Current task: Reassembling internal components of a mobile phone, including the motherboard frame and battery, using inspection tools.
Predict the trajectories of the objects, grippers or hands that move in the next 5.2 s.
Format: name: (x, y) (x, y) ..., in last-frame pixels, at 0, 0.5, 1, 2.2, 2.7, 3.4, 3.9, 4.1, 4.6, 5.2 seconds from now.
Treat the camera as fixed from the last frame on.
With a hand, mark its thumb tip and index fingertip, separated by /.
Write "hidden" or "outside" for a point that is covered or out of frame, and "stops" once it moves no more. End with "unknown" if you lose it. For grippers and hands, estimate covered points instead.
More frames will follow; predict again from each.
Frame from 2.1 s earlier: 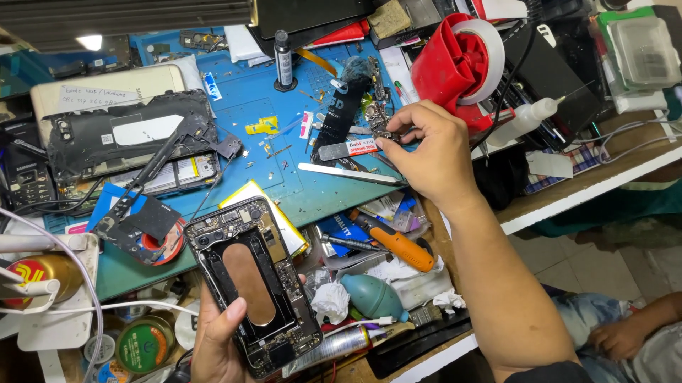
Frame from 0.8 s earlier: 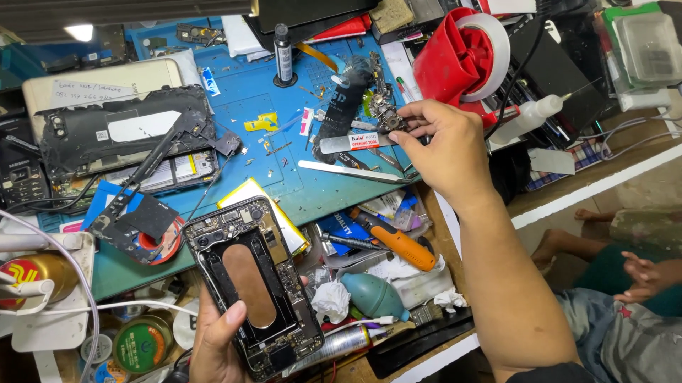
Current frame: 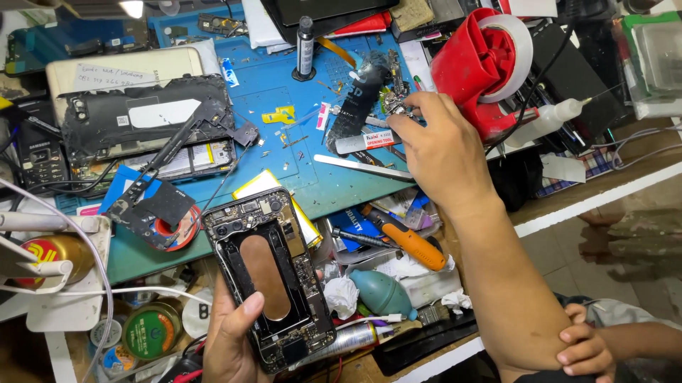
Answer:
right hand: (417, 126)/(395, 118) (407, 122)/(396, 118) (253, 103)/(262, 106) (450, 107)/(446, 104) (431, 118)/(424, 109) (430, 120)/(423, 110) (415, 131)/(420, 122) (420, 128)/(421, 126) (426, 124)/(420, 118) (424, 124)/(421, 120)

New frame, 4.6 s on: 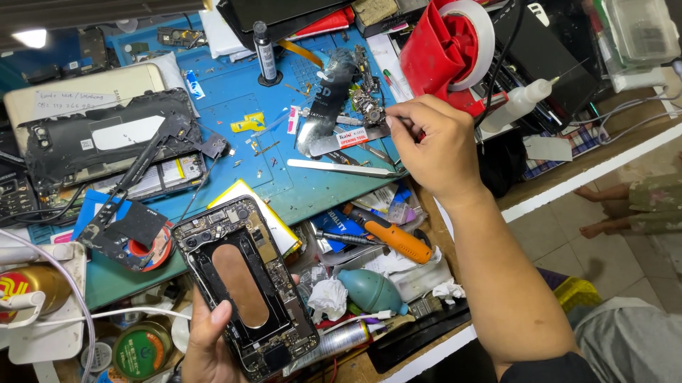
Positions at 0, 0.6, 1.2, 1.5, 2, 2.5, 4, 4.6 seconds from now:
opened smartphone with exposed motherboard: (245, 287) (245, 287) (245, 287) (245, 287) (245, 287) (245, 287) (239, 281) (232, 282)
left hand: (225, 300)/(216, 247) (224, 300)/(218, 247) (225, 301)/(219, 246) (226, 304)/(224, 244) (224, 302)/(219, 246) (224, 302)/(221, 246) (220, 299)/(215, 236) (212, 325)/(209, 237)
right hand: (394, 117)/(387, 112) (392, 118)/(389, 113) (390, 122)/(388, 122) (389, 123)/(389, 122) (391, 121)/(388, 120) (394, 115)/(394, 112) (228, 125)/(222, 126) (292, 248)/(281, 248)

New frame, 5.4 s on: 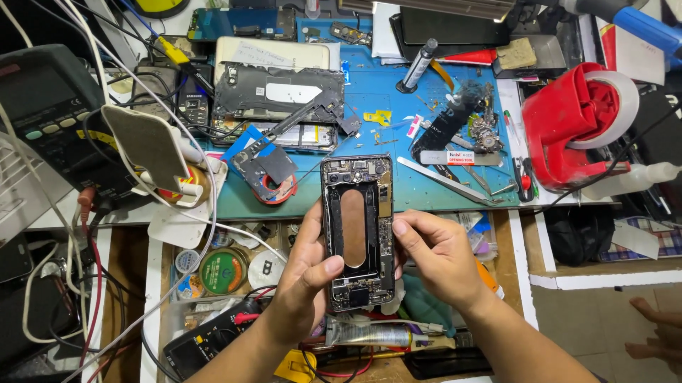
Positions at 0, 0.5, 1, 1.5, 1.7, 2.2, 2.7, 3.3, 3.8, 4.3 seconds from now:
opened smartphone with exposed motherboard: (358, 232) (359, 231) (359, 230) (358, 231) (358, 231) (344, 223) (301, 194) (283, 186) (340, 213) (346, 223)
yellow folding magnifying glass: (295, 366) (295, 366) (295, 366) (295, 366) (295, 366) (295, 366) (294, 373) (293, 381) (427, 209) (391, 238)
left hand: (338, 260)/(346, 190) (329, 252)/(350, 186) (328, 251)/(351, 187) (325, 241)/(353, 192) (324, 242)/(352, 191) (307, 239)/(328, 180) (251, 220)/(261, 156) (226, 220)/(253, 137) (308, 246)/(321, 167) (316, 268)/(323, 183)
right hand: (396, 226)/(384, 244) (396, 225)/(386, 245) (397, 224)/(384, 242) (395, 228)/(384, 243) (393, 229)/(384, 244) (411, 241)/(420, 231) outside/(264, 378) (333, 378)/(320, 362) (420, 241)/(466, 191) (386, 267)/(422, 217)

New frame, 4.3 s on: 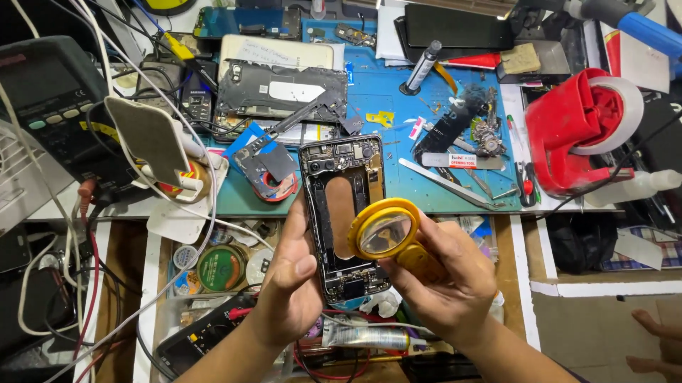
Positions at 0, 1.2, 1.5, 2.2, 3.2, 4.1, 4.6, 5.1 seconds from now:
opened smartphone with exposed motherboard: (346, 218) (340, 219) (343, 227) (335, 244) (332, 255) (336, 256) (335, 255) (328, 248)
yellow folding magnifying glass: (391, 236) (398, 247) (409, 262) (401, 281) (412, 316) (419, 316) (420, 316) (419, 222)
left hand: (315, 262)/(324, 179) (299, 270)/(317, 176) (297, 283)/(313, 187) (339, 279)/(275, 196) (338, 273)/(289, 216) (341, 283)/(290, 224) (340, 282)/(290, 222) (334, 245)/(293, 212)
right hand: (386, 265)/(423, 215) (390, 276)/(434, 227) (404, 289)/(451, 243) (397, 300)/(445, 256) (416, 344)/(446, 273) (426, 347)/(456, 272) (429, 349)/(453, 273) (385, 265)/(384, 236)

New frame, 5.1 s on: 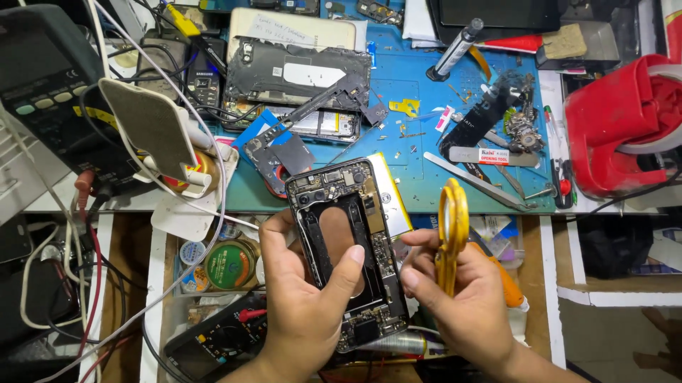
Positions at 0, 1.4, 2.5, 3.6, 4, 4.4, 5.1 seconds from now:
opened smartphone with exposed motherboard: (346, 255) (339, 258) (331, 263) stops
yellow folding magnifying glass: (452, 232) (427, 262) (396, 291) stops
left hand: (354, 252)/(308, 213) (348, 238)/(295, 194) (349, 247)/(296, 204) (348, 246)/(295, 202) (350, 248)/(294, 197) (348, 251)/(294, 200) (347, 252)/(295, 203)
right hand: (407, 273)/(406, 241) (407, 297)/(407, 245) (381, 309)/(397, 274) stops

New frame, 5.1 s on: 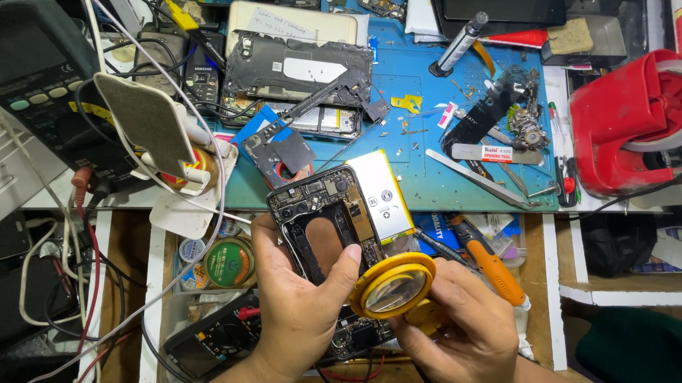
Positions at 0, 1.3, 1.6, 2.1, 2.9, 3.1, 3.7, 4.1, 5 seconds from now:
opened smartphone with exposed motherboard: (332, 264) (334, 260) (335, 258) (342, 250) (343, 253) (344, 252) (350, 246) stops
yellow folding magnifying glass: (400, 292) (398, 281) (400, 281) (405, 292) (405, 290) (406, 291) (398, 269) (402, 256) (402, 254)
left hand: (350, 250)/(297, 201) (353, 248)/(294, 207) (354, 249)/(304, 212) (358, 238)/(308, 179) (361, 244)/(318, 185) (363, 244)/(318, 177) (355, 252)/(320, 200) (354, 264)/(317, 199) (354, 268)/(319, 199)
right hand: (390, 310)/(405, 272) (383, 304)/(402, 267) (385, 305)/(403, 267) (389, 312)/(408, 274) (389, 311)/(407, 279) (390, 311)/(405, 278) (387, 296)/(404, 267) (388, 284)/(408, 267) (388, 282)/(406, 262)

